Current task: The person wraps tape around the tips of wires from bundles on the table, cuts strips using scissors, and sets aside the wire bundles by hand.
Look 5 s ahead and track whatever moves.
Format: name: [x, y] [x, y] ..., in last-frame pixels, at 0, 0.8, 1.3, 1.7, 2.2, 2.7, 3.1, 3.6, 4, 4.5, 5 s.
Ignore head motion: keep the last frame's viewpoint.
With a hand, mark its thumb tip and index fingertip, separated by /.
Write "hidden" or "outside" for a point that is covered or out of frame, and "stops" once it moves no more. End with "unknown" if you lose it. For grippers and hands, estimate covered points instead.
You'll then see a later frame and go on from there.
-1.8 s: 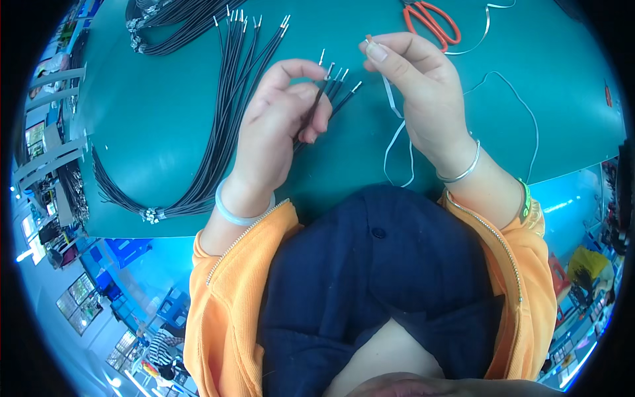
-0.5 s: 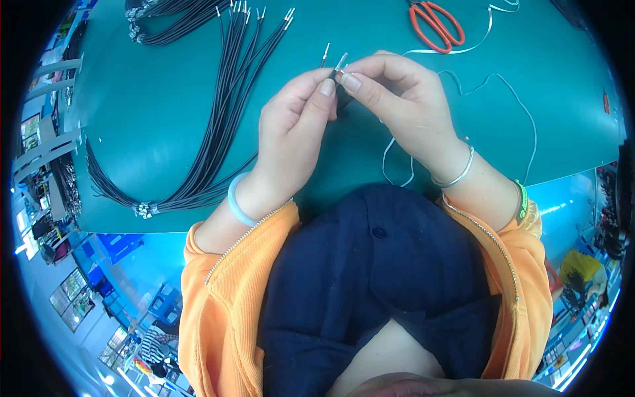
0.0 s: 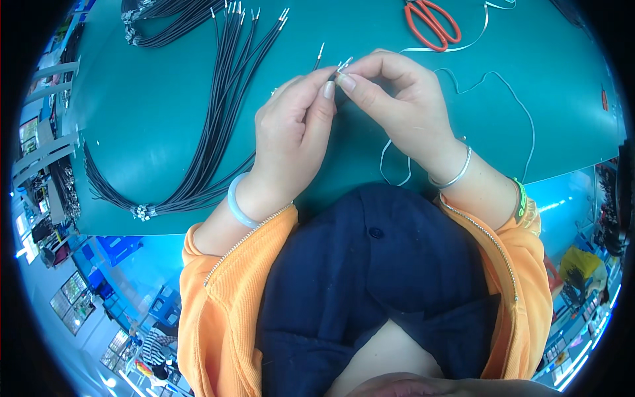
long white tape strip: [387, 145] [388, 156] [376, 157] [371, 160] [365, 146] [361, 151] [374, 142] [381, 142] [400, 148] [433, 141] [449, 167]
bundle of black wires: [206, 159] [206, 168] [200, 170] [199, 172] [203, 163] [199, 166] [209, 158] [209, 158] [213, 159] [235, 146] [237, 165]
left hand: [331, 92]/[336, 75] [336, 103]/[334, 77] [323, 107]/[324, 83] [321, 111]/[300, 82] [307, 99]/[279, 83] [316, 107]/[305, 100] [328, 100]/[335, 115] [332, 94]/[331, 98] [335, 90]/[341, 98] [371, 81]/[380, 101] [403, 137]/[405, 164]
right hand: [348, 83]/[346, 80] [349, 91]/[350, 90] [336, 91]/[332, 85] [331, 95]/[330, 86] [329, 91]/[325, 82] [324, 93]/[325, 86] [341, 91]/[339, 83] [342, 85]/[338, 78] [360, 84]/[353, 76] [403, 69]/[402, 59] [418, 141]/[414, 129]

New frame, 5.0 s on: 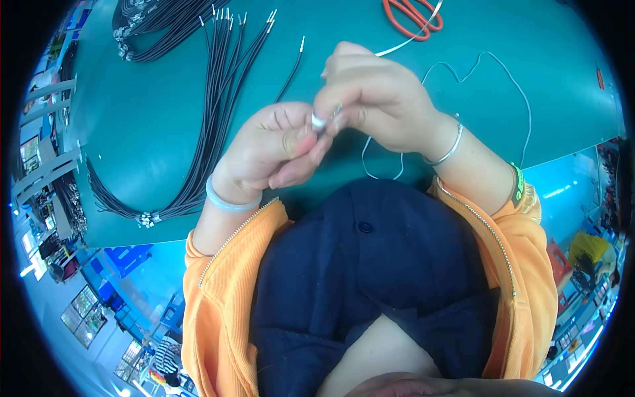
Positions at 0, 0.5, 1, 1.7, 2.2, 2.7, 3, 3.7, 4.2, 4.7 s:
long white tape strip: [367, 142] [546, 149] [537, 146] [336, 193] [293, 132] [344, 118] [350, 114] [309, 121] [306, 123] [299, 138]
bundle of black wires: [205, 164] [244, 167] [201, 206] [179, 184] [179, 184] [191, 174] [193, 168] [184, 166] [189, 165] [187, 173]
left hand: [308, 120]/[322, 145] [396, 99]/[385, 86] [288, 46]/[286, 34] [306, 91]/[301, 69] [270, 82]/[268, 70] [299, 89]/[291, 81] [302, 95]/[299, 91] [277, 93]/[274, 84] [263, 89]/[264, 80] [270, 101]/[266, 98]
right hand: [329, 122]/[322, 112] [537, 70]/[521, 37] [540, 54]/[509, 26] [330, 87]/[313, 84] [286, 85]/[280, 76] [339, 34]/[327, 27] [334, 32]/[323, 23] [285, 74]/[284, 66] [284, 78]/[288, 72] [278, 90]/[281, 85]

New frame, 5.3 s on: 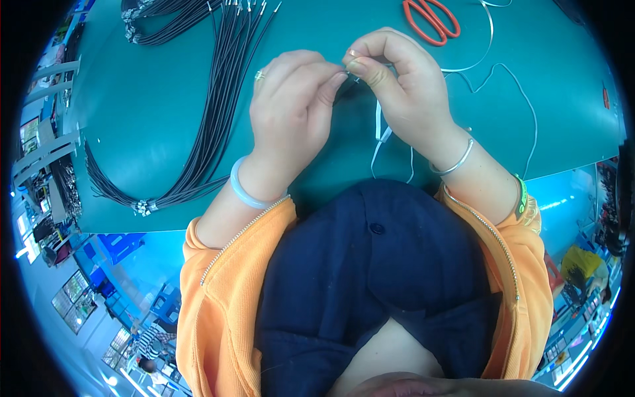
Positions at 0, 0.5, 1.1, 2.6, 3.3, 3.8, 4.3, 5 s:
orange-handled scissors: [424, 12] [424, 12] [424, 12] [337, 110] [333, 106] [337, 107] [315, 119] [293, 122]
long white tape strip: [380, 124] [379, 133] [379, 119] [407, 105] stops
bundle of black wires: [206, 156] [193, 174] [180, 165] [137, 158] [156, 155] [146, 164] [151, 174] [142, 172]
left hand: [340, 79]/[334, 69] [322, 93]/[315, 88] [295, 76]/[298, 71] [187, 92]/[188, 81] [213, 88]/[217, 77] [190, 101]/[200, 86] [193, 123]/[202, 112] [189, 123]/[196, 113]
right hand: [352, 62]/[352, 57] [336, 75]/[337, 70] [328, 49]/[330, 43] [168, 131]/[219, 125] [208, 126]/[251, 123] [200, 146]/[243, 124] [199, 168]/[235, 145] [176, 155]/[222, 152]

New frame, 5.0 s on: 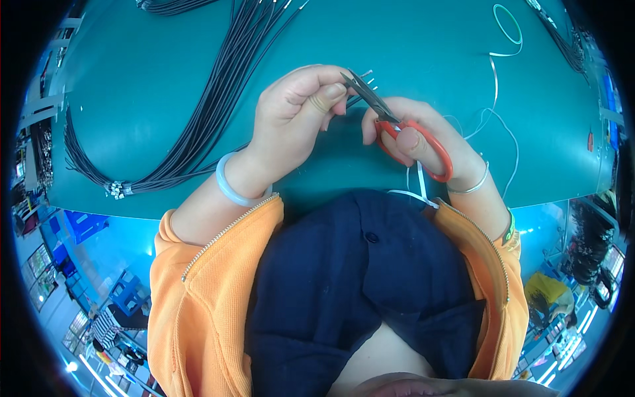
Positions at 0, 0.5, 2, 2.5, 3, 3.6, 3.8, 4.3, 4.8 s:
orange-handled scissors: [395, 126] [389, 134] [409, 46] stops
long white tape strip: [462, 132] [462, 132] [452, 135] [399, 163] [410, 153] [403, 152] [404, 153] [404, 152] [400, 156]
bundle of black wires: [196, 139] [211, 158] [205, 167] [179, 184] [229, 134] [226, 144] [236, 144] [238, 144] [233, 145]
left hand: [341, 91]/[354, 82] [337, 112]/[347, 104] [342, 98]/[358, 96] [363, 145]/[364, 105] [391, 94]/[388, 71] [364, 84]/[377, 87] [362, 83]/[376, 100] [369, 99]/[377, 92] [365, 93]/[374, 74]
right hand: [415, 136]/[373, 141] [380, 166]/[368, 154] [514, 175]/[527, 145] [376, 142]/[385, 112] [404, 107]/[408, 91] [389, 103]/[386, 95] [398, 102]/[395, 94] [399, 103]/[396, 92] [391, 109]/[389, 100]

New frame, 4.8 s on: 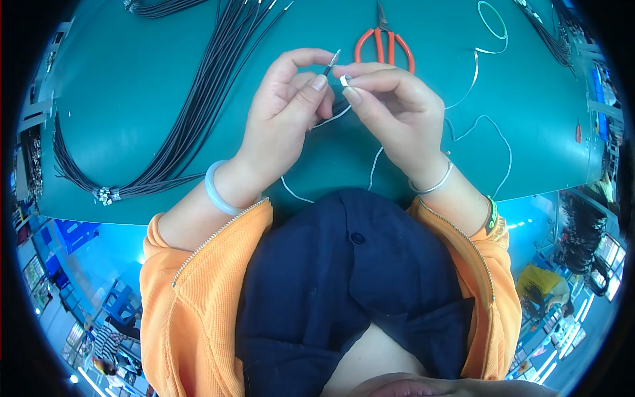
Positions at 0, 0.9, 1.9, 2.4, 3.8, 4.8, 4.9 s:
long white tape strip: [379, 152] [383, 181] [423, 141] [423, 123] [405, 144] [398, 146] [395, 145]
bundle of black wires: [184, 144] [201, 156] [233, 122] [214, 103] [209, 132] [222, 134] [224, 133]
left hand: [324, 79]/[335, 58] [337, 91]/[344, 74] [381, 85]/[383, 75] [374, 67]/[375, 57] [363, 91]/[350, 58] [363, 99]/[358, 97] [360, 100]/[356, 100]
right hand: [355, 95]/[353, 85] [356, 121]/[355, 114] [399, 80]/[393, 72] [393, 58]/[389, 54] [379, 82]/[377, 71] [375, 97]/[371, 86] [373, 99]/[367, 88]

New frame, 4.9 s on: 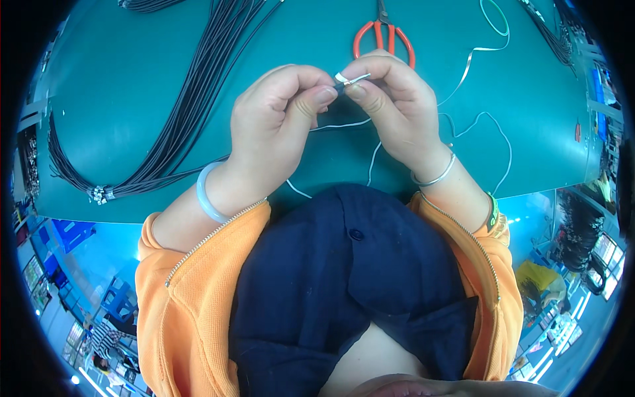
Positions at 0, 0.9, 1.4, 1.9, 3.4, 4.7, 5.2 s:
long white tape strip: [378, 147] [469, 169] [569, 179] [605, 184] [578, 152] [499, 115] [480, 107]
bundle of black wires: [173, 142] [286, 159] [434, 305] [481, 195] [481, 195] [463, 52] [404, 40]
left hand: [333, 92]/[329, 92] [435, 110]/[437, 135] [554, 124]/[539, 113] unknown
right hand: [350, 90]/[342, 77] [452, 119]/[451, 110] [582, 153]/[577, 134] unknown

